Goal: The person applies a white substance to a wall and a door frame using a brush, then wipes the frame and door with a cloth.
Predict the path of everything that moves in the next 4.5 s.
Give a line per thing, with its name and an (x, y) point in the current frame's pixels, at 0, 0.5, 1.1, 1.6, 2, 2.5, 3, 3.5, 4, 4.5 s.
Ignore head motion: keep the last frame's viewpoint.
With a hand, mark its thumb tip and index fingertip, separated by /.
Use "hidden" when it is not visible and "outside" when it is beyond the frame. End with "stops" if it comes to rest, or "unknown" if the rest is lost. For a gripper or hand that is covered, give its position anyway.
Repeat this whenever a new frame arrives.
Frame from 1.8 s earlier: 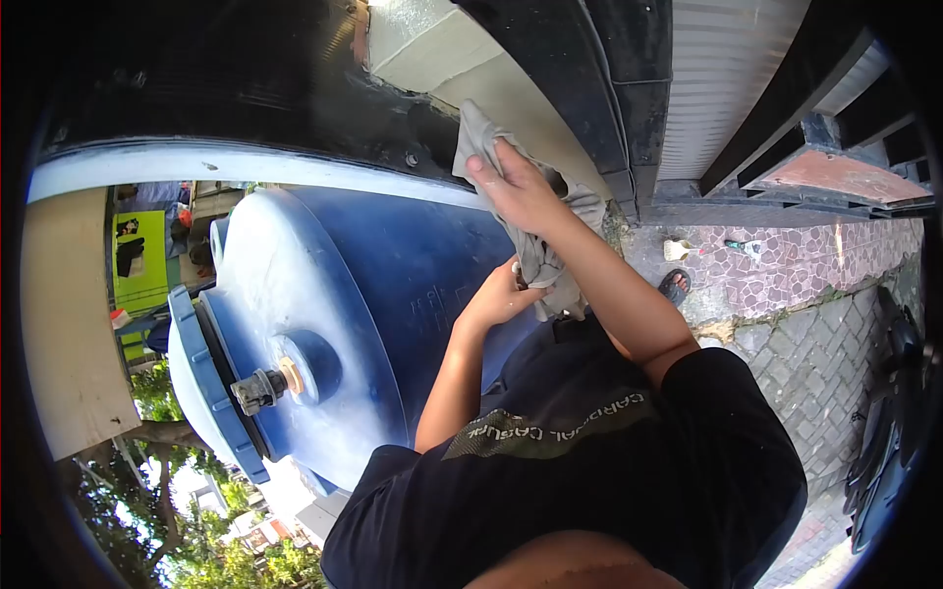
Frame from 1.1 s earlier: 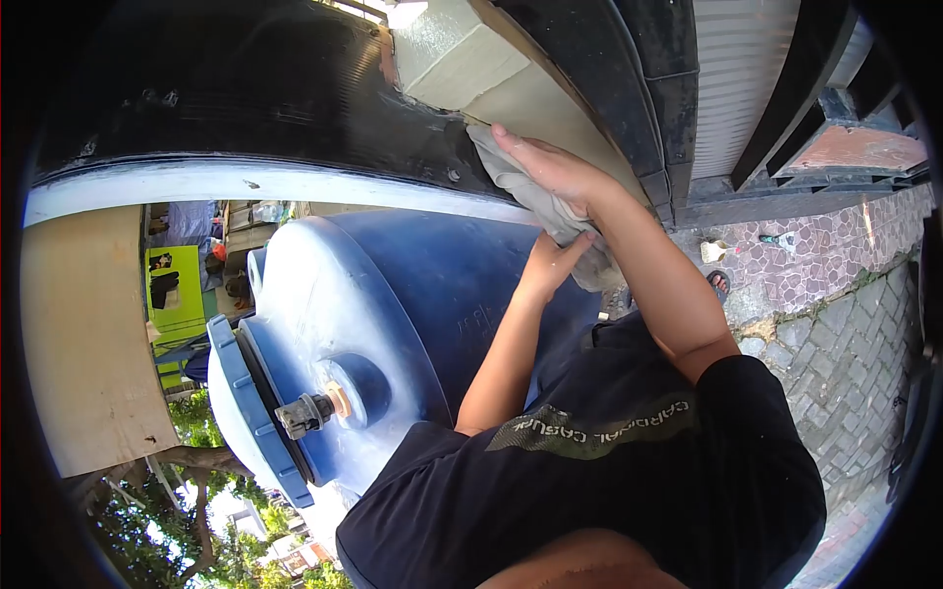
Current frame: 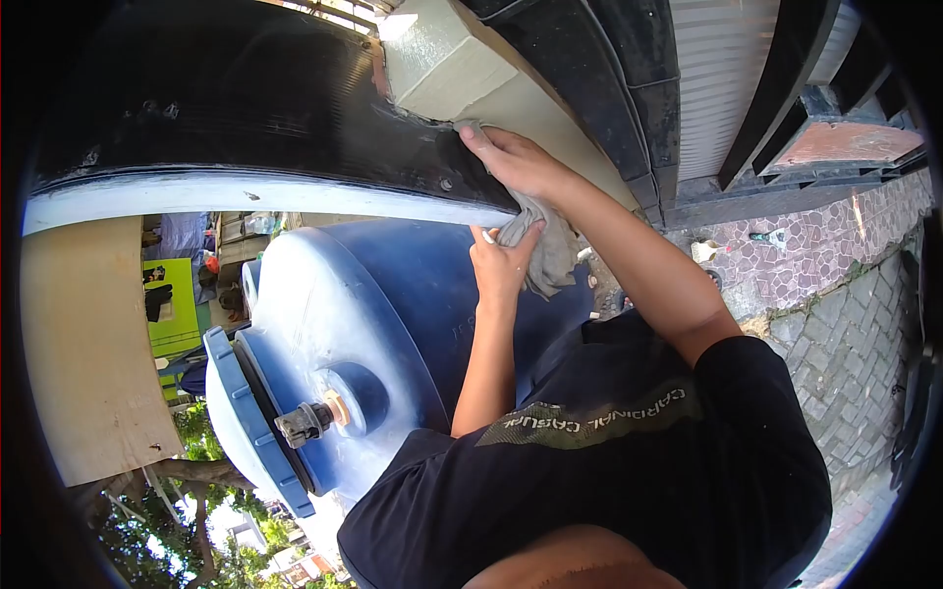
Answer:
gray cloth: (539, 224) (541, 230) (540, 232) (528, 223) (527, 222) (522, 212) (470, 205) (527, 230) (510, 215) (507, 217)
left hand: (541, 223)/(494, 209) (537, 228)/(491, 213) (538, 226)/(493, 209) (536, 224)/(493, 206) (537, 225)/(500, 205) (542, 235)/(502, 212) (519, 236)/(424, 216) (545, 244)/(481, 217) (522, 229)/(488, 213) (525, 231)/(493, 220)
right hand: (465, 130)/(472, 140) (478, 134)/(480, 150) (465, 128)/(471, 136) (449, 129)/(447, 133) (437, 128)/(438, 135) (486, 122)/(473, 134) (441, 141)/(413, 90) (513, 166)/(519, 147) (482, 140)/(481, 116) (477, 126)/(481, 110)

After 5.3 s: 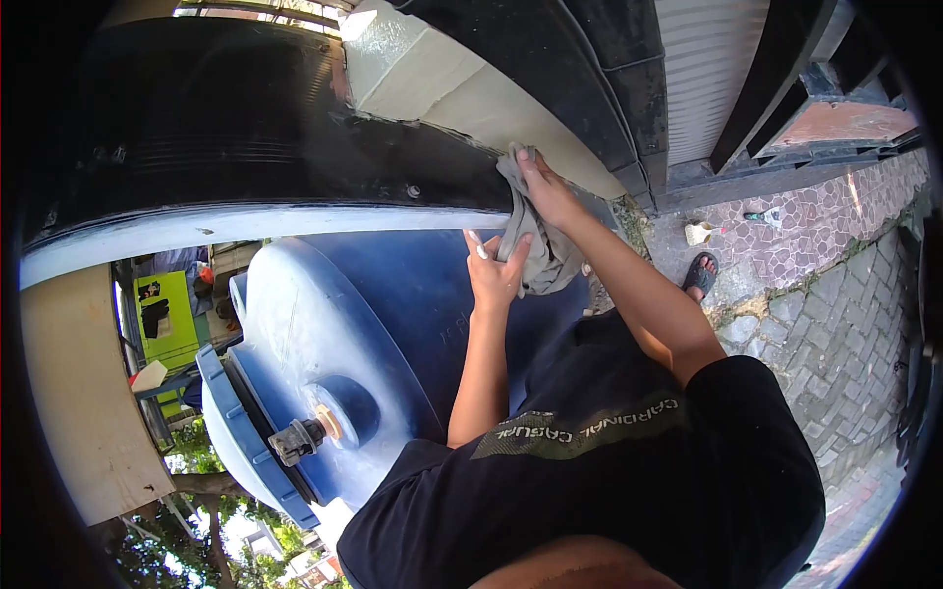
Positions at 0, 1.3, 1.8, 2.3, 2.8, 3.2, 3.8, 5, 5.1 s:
gray cloth: (533, 228) (542, 227) (547, 225) (541, 226) (553, 233) (537, 229) (533, 237) (539, 240) (558, 241)
left hand: (531, 238)/(496, 230) (542, 239)/(526, 233) (553, 243)/(512, 227) (553, 239)/(518, 226) (559, 255)/(504, 231) (544, 261)/(496, 237) (547, 264)/(536, 252) (544, 254)/(532, 247) (568, 256)/(558, 249)
right hand: (523, 151)/(523, 144) (539, 158)/(542, 159) (526, 147)/(533, 150) (489, 129)/(502, 130) (553, 206)/(537, 194) (546, 194)/(533, 168) (511, 172)/(509, 164) (502, 164)/(504, 166) (540, 176)/(539, 179)

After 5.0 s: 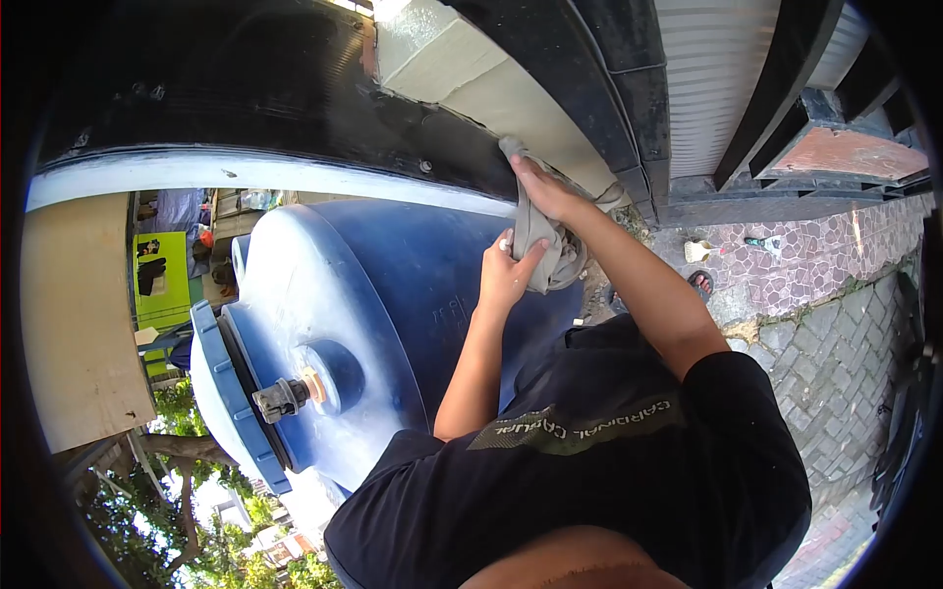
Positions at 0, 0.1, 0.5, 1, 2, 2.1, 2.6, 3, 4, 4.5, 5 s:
gray cloth: (539, 231) (558, 236) (595, 249) (640, 284) (545, 228) (551, 228) (565, 227) (564, 226) (552, 231) (559, 226) (569, 234)
left hand: (542, 244)/(531, 237) (565, 250)/(556, 243) (593, 269)/(593, 259) (594, 285)/(576, 264) (524, 216)/(513, 194) (529, 217)/(515, 195) (556, 216)/(536, 212) (556, 222)/(511, 219) (540, 228)/(505, 211) (557, 235)/(523, 215) (563, 253)/(534, 245)
right hand: (512, 154)/(514, 158) (548, 171)/(547, 176) (621, 207)/(607, 209) (705, 276)/(674, 258) (524, 163)/(512, 167) (533, 163)/(522, 169) (543, 161)/(533, 177) (551, 169)/(545, 186) (531, 165)/(520, 155) (557, 178)/(550, 178) (565, 176)/(554, 188)

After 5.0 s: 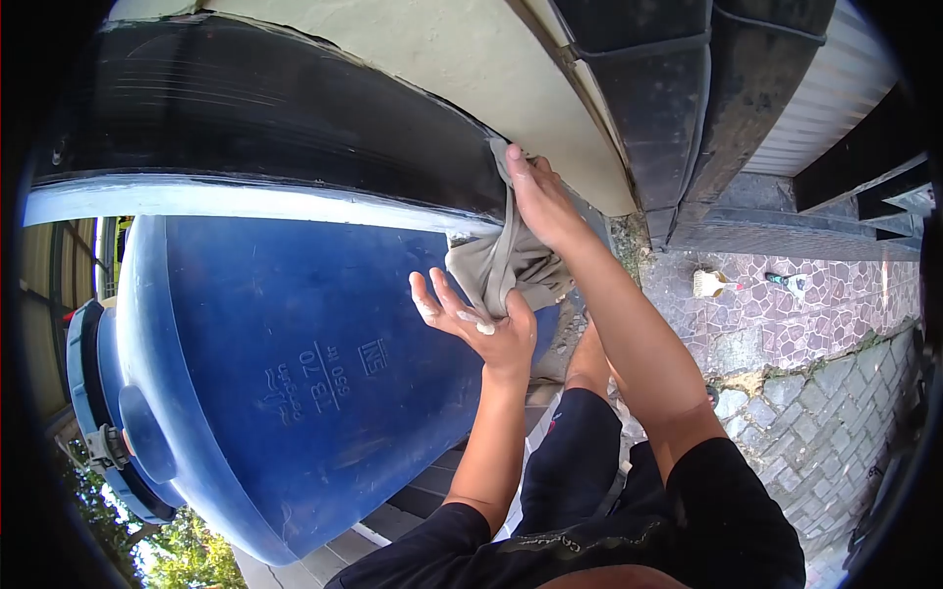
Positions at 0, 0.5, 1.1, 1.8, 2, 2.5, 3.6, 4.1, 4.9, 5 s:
gray cloth: (513, 258) (510, 261) (530, 263) (551, 277) (567, 284) (547, 254) (563, 257) (582, 287) (553, 209) (550, 201)
left hand: (498, 292)/(425, 279) (490, 297)/(445, 258) (537, 307)/(497, 253) (539, 318)/(511, 264) (554, 314)/(532, 264) (529, 271)/(512, 224) (540, 307)/(555, 275) (570, 305)/(575, 280) (512, 325)/(494, 302) (502, 315)/(475, 289)
right hand: (514, 146)/(504, 173) (515, 142)/(504, 168) (470, 95)/(486, 166) (539, 150)/(533, 161) (556, 166)/(551, 180) (536, 148)/(522, 162) (502, 156)/(504, 138) (563, 185)/(574, 185) (478, 228)/(450, 152) (467, 169)/(450, 128)

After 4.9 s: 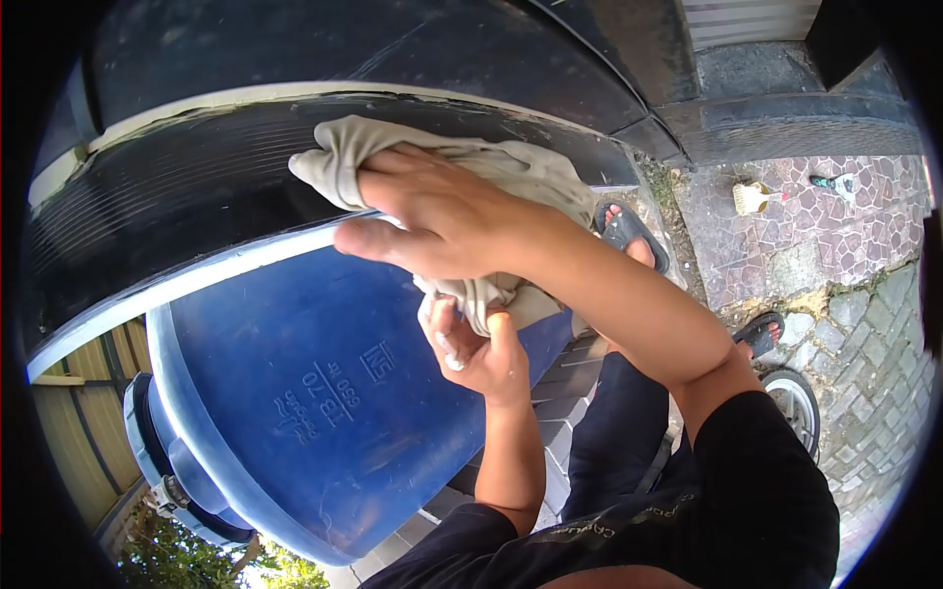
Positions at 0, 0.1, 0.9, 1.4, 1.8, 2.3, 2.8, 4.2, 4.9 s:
gray cloth: (479, 169) (479, 159) (406, 176) (570, 246) (238, 211) (452, 256) (567, 216) (548, 228) (584, 227)
left hand: (487, 311)/(452, 293) (473, 302)/(429, 283) (395, 348)/(346, 339) (559, 286)/(550, 262) (401, 417)/(352, 426) (441, 329)/(414, 312) (561, 255)/(555, 235) (558, 274)/(555, 257) (572, 260)/(571, 246)
right hand: (345, 243)/(321, 160) (342, 171)/(340, 125) (189, 225)/(246, 195) (531, 144)/(534, 160) (107, 408)/(73, 333) (385, 153)/(370, 113) (558, 151)/(554, 151) (470, 137)/(475, 117) (562, 138)/(562, 133)

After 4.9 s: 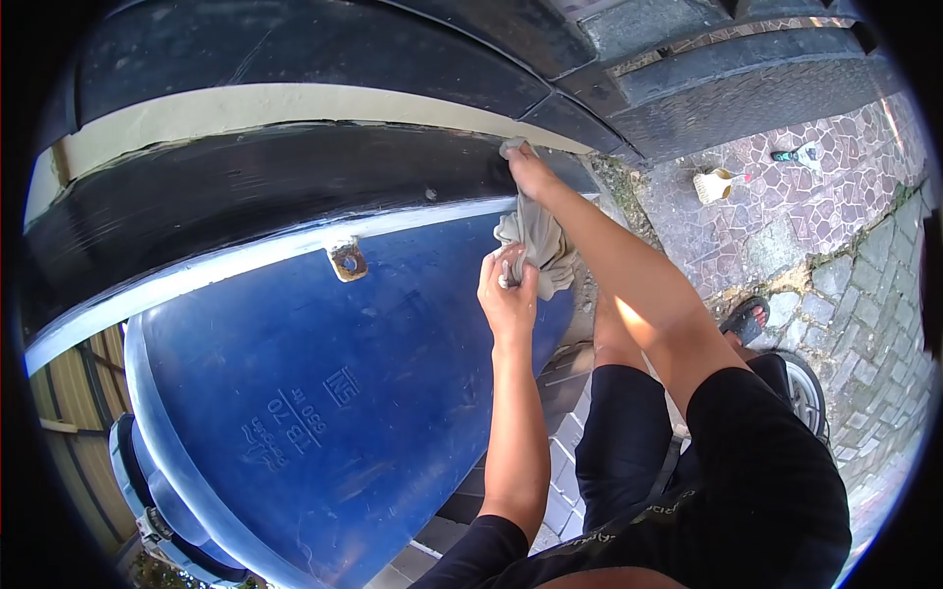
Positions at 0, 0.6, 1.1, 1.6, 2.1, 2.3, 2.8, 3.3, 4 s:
gray cloth: (536, 233) (418, 300) (570, 268) (501, 224) (573, 235) (596, 236) (644, 290) (568, 218) (610, 235)
left hand: (523, 265)/(521, 250) (424, 347)/(408, 332) (548, 305)/(542, 291) (517, 273)/(507, 260) (569, 263)/(565, 253) (594, 283)/(590, 271) (622, 311)/(621, 302) (578, 250)/(575, 241) (616, 281)/(618, 273)
right hand: (506, 149)/(508, 146) (227, 185)/(266, 170) (553, 194)/(537, 198) (472, 164)/(457, 144) (574, 181)/(567, 193) (619, 203)/(602, 202) (647, 261)/(650, 237) (555, 194)/(559, 182) (604, 222)/(587, 213)

